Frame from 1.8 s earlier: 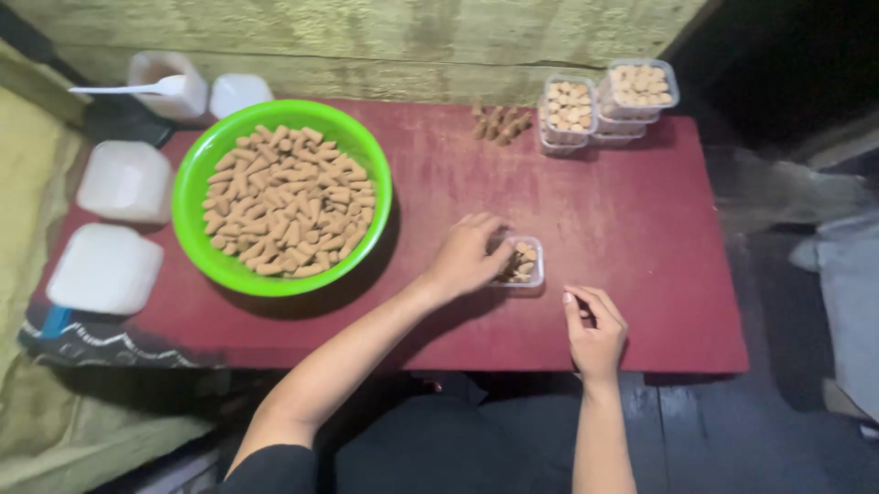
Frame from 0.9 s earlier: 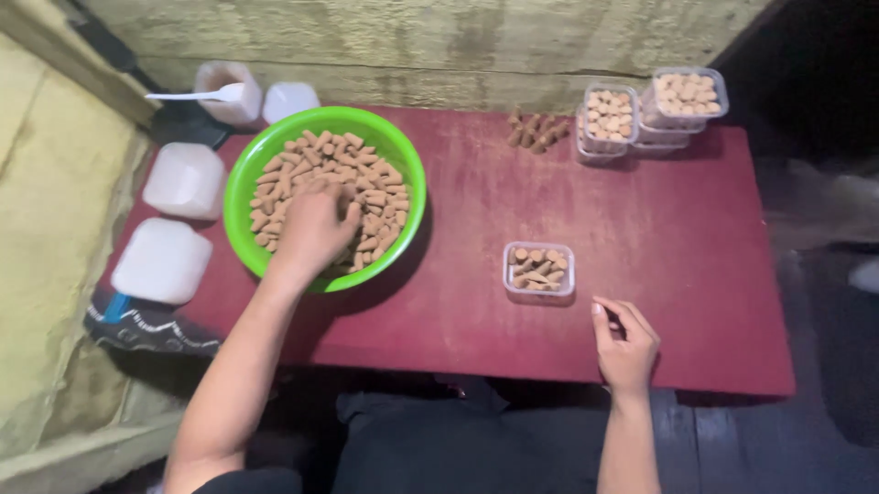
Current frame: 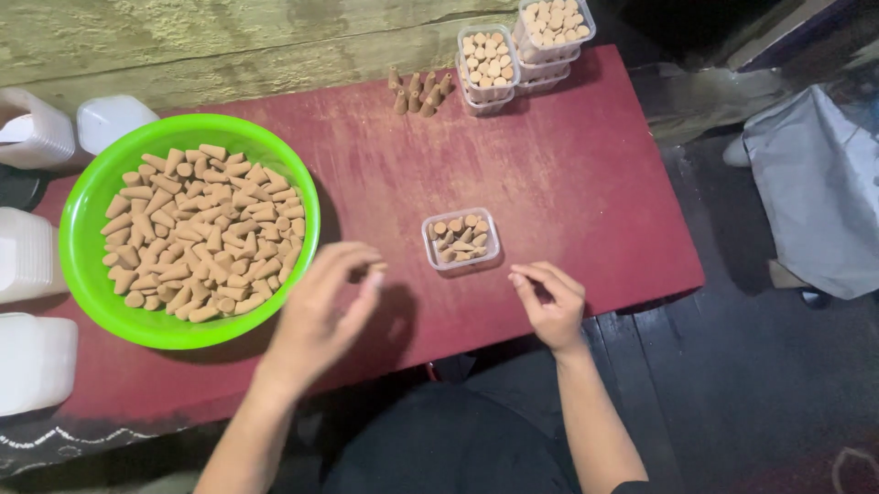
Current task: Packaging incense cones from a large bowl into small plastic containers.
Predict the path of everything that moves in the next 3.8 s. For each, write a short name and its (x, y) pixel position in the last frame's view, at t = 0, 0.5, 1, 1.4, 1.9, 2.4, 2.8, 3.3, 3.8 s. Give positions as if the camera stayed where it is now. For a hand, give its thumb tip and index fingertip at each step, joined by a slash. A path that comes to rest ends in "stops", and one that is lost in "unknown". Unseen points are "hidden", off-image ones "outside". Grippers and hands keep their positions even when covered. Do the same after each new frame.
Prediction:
tan incense cone: (376, 268) (464, 287) (510, 261) stops
left hand: (379, 280)/(384, 261) (468, 294)/(471, 282) (433, 264)/(430, 256) (465, 244)/(472, 238) (447, 252)/(455, 251) (433, 239)/(436, 232) (440, 245)/(435, 240) (433, 259)/(432, 235) (442, 269)/(434, 237)
right hand: (513, 273)/(509, 270) (466, 302)/(467, 286) (511, 263)/(515, 259) stops

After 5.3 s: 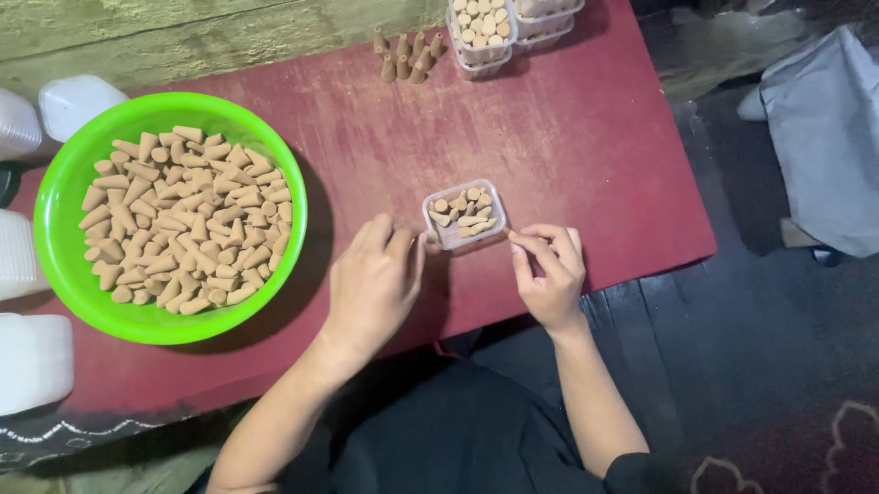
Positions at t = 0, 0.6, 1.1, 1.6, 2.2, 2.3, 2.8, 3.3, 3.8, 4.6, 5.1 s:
tan incense cone: (431, 243) (412, 249) (412, 249) (412, 249) (412, 249) (412, 249) (412, 249) (412, 249) (412, 249) hidden hidden
dark brown incense cone: (416, 236) (363, 261) (365, 259) (366, 260) (365, 259) (367, 259) (369, 258) (371, 259) (410, 249) hidden hidden
pale tan incense cone: hidden hidden hidden hidden hidden hidden (482, 224) (562, 211) (545, 210) (544, 205) (538, 203)
left hand: (425, 242)/(412, 245) (359, 261)/(350, 273) (361, 260)/(356, 268) (359, 256)/(360, 260) (357, 257)/(360, 260) (360, 257)/(363, 260) (360, 257)/(366, 258) (365, 260)/(373, 259) (402, 256)/(405, 249) (440, 220)/(437, 218) (441, 226)/(441, 214)
right hand: (517, 241)/(510, 238) (430, 221)/(439, 221) (431, 220)/(446, 227) (440, 220)/(445, 224) (443, 220)/(448, 223) (446, 218)/(452, 226) (464, 231)/(465, 218) (558, 208)/(569, 216) (544, 208)/(553, 201) stops

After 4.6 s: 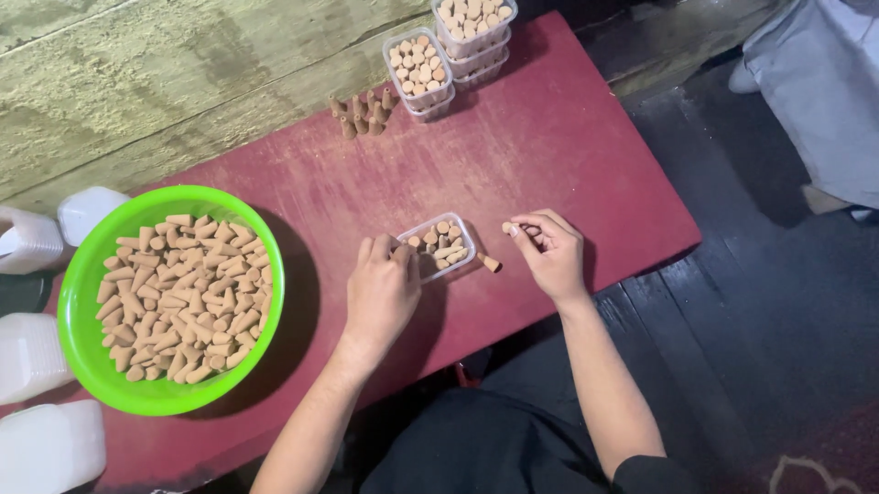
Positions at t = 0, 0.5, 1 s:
pale tan incense cone: (510, 228) (504, 226) (415, 269)
left hand: (412, 259)/(408, 257) (410, 266)/(409, 255) (398, 307)/(383, 289)
right hand: (512, 227)/(511, 220) (513, 229)/(513, 221) (422, 270)/(415, 271)

